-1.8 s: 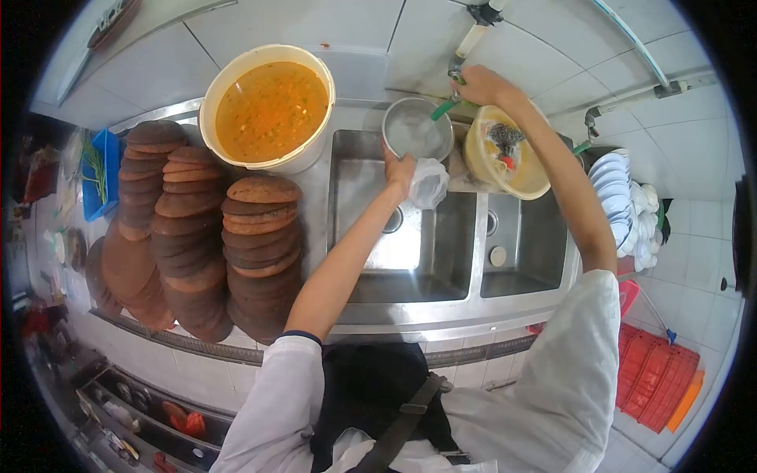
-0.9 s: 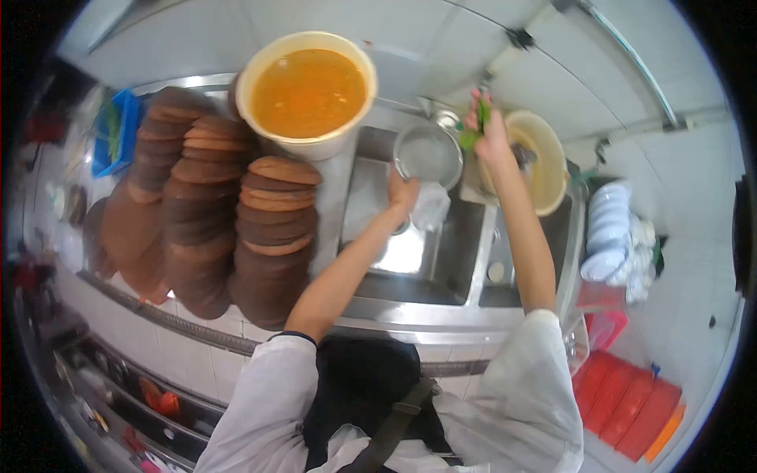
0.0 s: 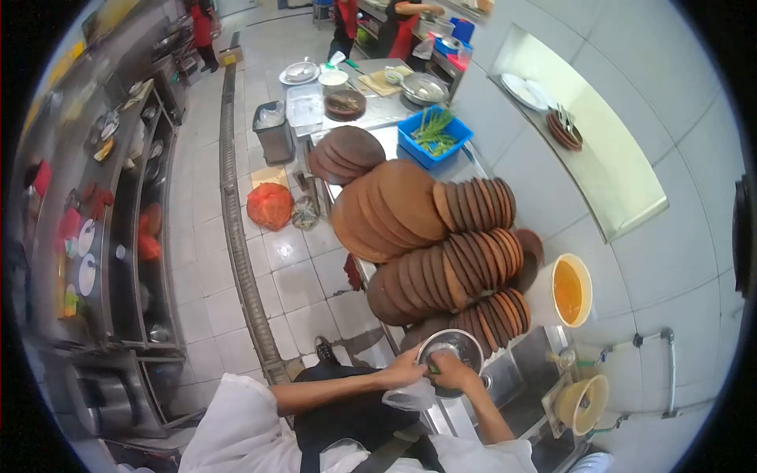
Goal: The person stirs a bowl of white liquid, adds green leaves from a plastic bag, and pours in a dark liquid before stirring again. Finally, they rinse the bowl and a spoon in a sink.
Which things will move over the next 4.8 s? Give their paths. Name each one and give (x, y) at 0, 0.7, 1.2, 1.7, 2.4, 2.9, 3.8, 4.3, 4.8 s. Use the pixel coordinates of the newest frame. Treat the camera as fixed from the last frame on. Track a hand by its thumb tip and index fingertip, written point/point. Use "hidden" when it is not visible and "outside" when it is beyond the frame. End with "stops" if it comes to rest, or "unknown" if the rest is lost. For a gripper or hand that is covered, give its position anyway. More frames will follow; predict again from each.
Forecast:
steel bowl: (451, 359) (290, 249) (199, 192) (155, 152) (150, 125) (155, 100) (180, 68) (174, 63) (173, 57)
clear plastic bag: (410, 395) (273, 299) (193, 228) (146, 176) (148, 138) (149, 111) (173, 78) (171, 70) (169, 63)
bunch of green leaves: (433, 367) (288, 270) (194, 205) (160, 171) (153, 137) hidden hidden (178, 54) (176, 46)
left hand: (424, 365)/(430, 340) (270, 264)/(272, 247) (188, 207)/(190, 201) (149, 160)/(151, 156) (145, 132)/(145, 131) (150, 106)/(152, 105) (175, 72)/(177, 72) (170, 67)/(171, 67) (168, 61)/(169, 60)
right hand: (428, 373)/(430, 356) (289, 269)/(287, 256) (198, 204)/(196, 196) (159, 170)/(162, 169) (153, 137)/(153, 137) (151, 108)/(155, 110) (179, 69)/(180, 72) (179, 49)/(178, 51) (174, 44)/(175, 45)

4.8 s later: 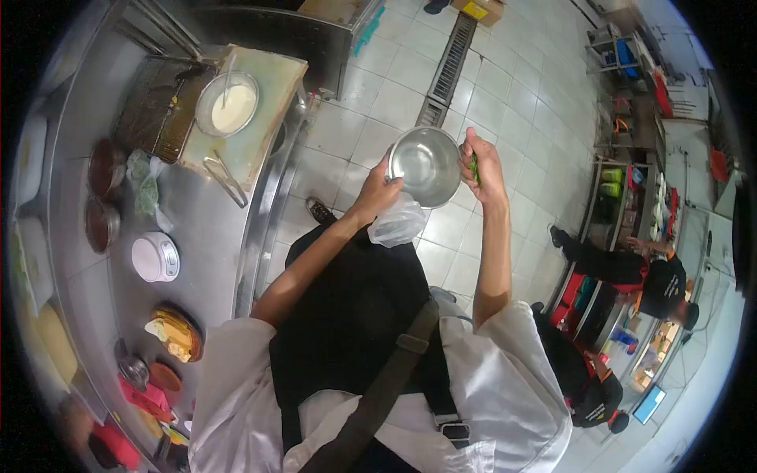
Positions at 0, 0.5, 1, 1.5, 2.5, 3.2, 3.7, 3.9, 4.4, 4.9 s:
steel bowl: (425, 167) (456, 141) (466, 137) (444, 146) (453, 182) (260, 218) (201, 230) (194, 230) stops
clear plastic bag: (397, 221) (429, 201) (446, 194) (393, 186) (397, 215) (295, 266) (245, 265) (247, 259) (209, 187) (186, 122)
bunch of green leaves: (474, 169) (501, 150) (464, 156) hidden hidden (281, 216) (249, 107) (267, 114) stops
left hand: (399, 177)/(399, 143) (432, 156)/(428, 125) (451, 149)/(438, 121) (425, 159)/(420, 145) (435, 192)/(432, 179) (257, 249)/(247, 239) (213, 252)/(203, 248) (207, 246)/(201, 246) (186, 201)/(181, 201) (171, 126)/(158, 130)
right hand: (474, 126)/(471, 148) (511, 96)/(520, 120) (465, 125)/(471, 142) (474, 147)/(469, 150) (465, 180)/(459, 183) (236, 234)/(235, 230) (194, 111)/(199, 114) (207, 103)/(205, 101) (224, 73)/(225, 74) (243, 71)/(245, 68)

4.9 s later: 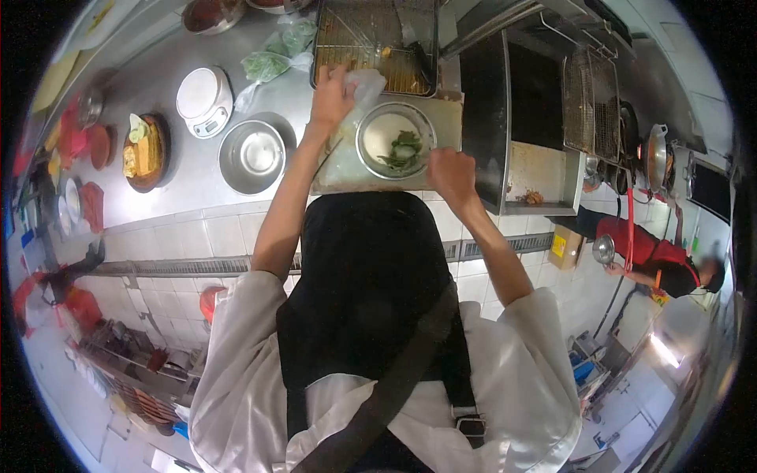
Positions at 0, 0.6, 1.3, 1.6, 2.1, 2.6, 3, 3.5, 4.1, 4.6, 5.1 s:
metal bowl of white batter: (395, 141) (395, 140) (397, 150) (395, 149) (401, 155) (411, 156) (428, 161) (437, 162) (439, 165) (416, 163) (411, 163)
metal spoon: (419, 154) (404, 151) (412, 163) (430, 164) (430, 170) (448, 156) (479, 162) (466, 175) (464, 188) (446, 179) (443, 163)
left hand: (354, 81)/(346, 63) (379, 159)/(365, 141) (381, 174)/(360, 144) (382, 175)/(358, 150) (391, 184)/(370, 158) (400, 185)/(385, 159) (415, 183)/(412, 166) (424, 185)/(419, 165) (422, 188)/(410, 161) (401, 187)/(389, 165) (397, 191)/(378, 164)
right hand: (436, 161)/(440, 160) (418, 159)/(417, 155) (419, 170)/(420, 166) (441, 170)/(442, 169) (445, 164)/(443, 161) (456, 159)/(455, 154) (468, 163)/(468, 158) (463, 181)/(463, 176) (474, 190)/(472, 188) (466, 182)/(466, 180) (457, 161)/(456, 161)

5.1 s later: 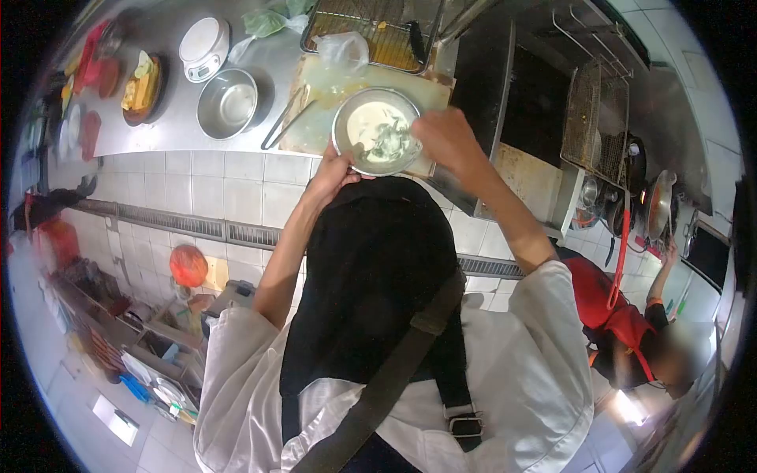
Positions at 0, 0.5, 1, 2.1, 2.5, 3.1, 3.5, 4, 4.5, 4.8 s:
metal bowl of white batter: (377, 131) (380, 124) (403, 105) (513, 87) (508, 94) (457, 94) (456, 97) (460, 103) (474, 104) (471, 97)
metal spoon: (405, 129) (587, 98) stops
battered leaf sprig: hidden hidden hidden (558, 61) (596, 73) (544, 88) hidden hidden hidden hidden
left hand: (354, 156)/(343, 127) (360, 148)/(352, 123) (383, 127)/(375, 100) (491, 94)/(489, 66) (487, 96)/(484, 76) (429, 105)/(424, 75) (432, 111)/(424, 79) (435, 113)/(430, 82) (446, 111)/(446, 79) (444, 106)/(443, 76)
right hand: (422, 132)/(423, 132) (391, 133)/(394, 133) (430, 109)/(430, 102) (573, 62)/(574, 53) (617, 73)/(617, 65) (552, 82)/(554, 80) (461, 107)/(462, 107) (491, 106)/(492, 102) (484, 79)/(485, 79) (473, 93)/(473, 92)

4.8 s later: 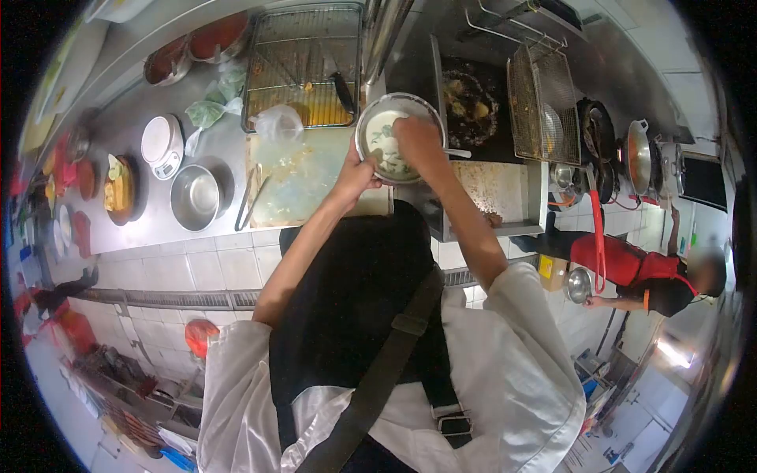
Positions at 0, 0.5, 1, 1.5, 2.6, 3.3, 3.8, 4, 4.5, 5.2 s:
metal bowl of white batter: (400, 137) (431, 122) (420, 128) (395, 140) (439, 114) (461, 101) (454, 109) (457, 110) (450, 120) (401, 129)
battered leaf sprig: hidden (448, 104) (485, 107) hidden hidden hidden hidden hidden hidden hidden
battered leaf sprig: hidden hidden hidden hidden hidden hidden hidden (466, 92) (497, 86) (473, 104)
left hand: (375, 156)/(369, 126) (408, 129)/(409, 114) (397, 142)/(394, 118) (376, 158)/(367, 131) (414, 127)/(412, 98) (442, 112)/(438, 83) (438, 115)/(433, 93) (441, 114)/(437, 93) (433, 127)/(430, 106) (378, 145)/(372, 125)
right hand: (403, 131)/(404, 130) (459, 95)/(454, 86) (493, 100)/(490, 96) (407, 149)/(411, 145) (462, 100)/(456, 88) (475, 80)/(476, 76) (454, 95)/(454, 92) (477, 86)/(475, 80) (511, 79)/(511, 74) (477, 100)/(475, 93)

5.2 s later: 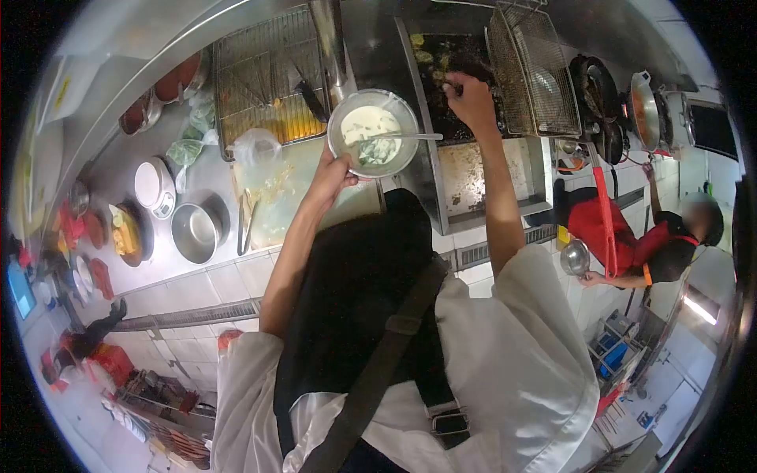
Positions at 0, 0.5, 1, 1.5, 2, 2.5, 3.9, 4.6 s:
metal bowl of white batter: (373, 132) (382, 131) (381, 132) (385, 130) (385, 133) (387, 123) (433, 105) (379, 139)
battered leaf sprig: hidden hidden hidden hidden hidden (383, 115) (449, 71) (450, 89)
left hand: (350, 155)/(343, 133) (362, 151)/(357, 129) (360, 150)/(353, 130) (363, 150)/(357, 128) (362, 152)/(354, 130) (362, 144)/(355, 115) (409, 120)/(404, 86) (354, 161)/(348, 136)
right hand: (452, 82)/(450, 74) (394, 120)/(391, 118) (394, 112)/(389, 102) (390, 94)/(389, 84) (382, 128)/(380, 121) (391, 106)/(388, 97) (464, 55)/(460, 45) (455, 76)/(451, 71)

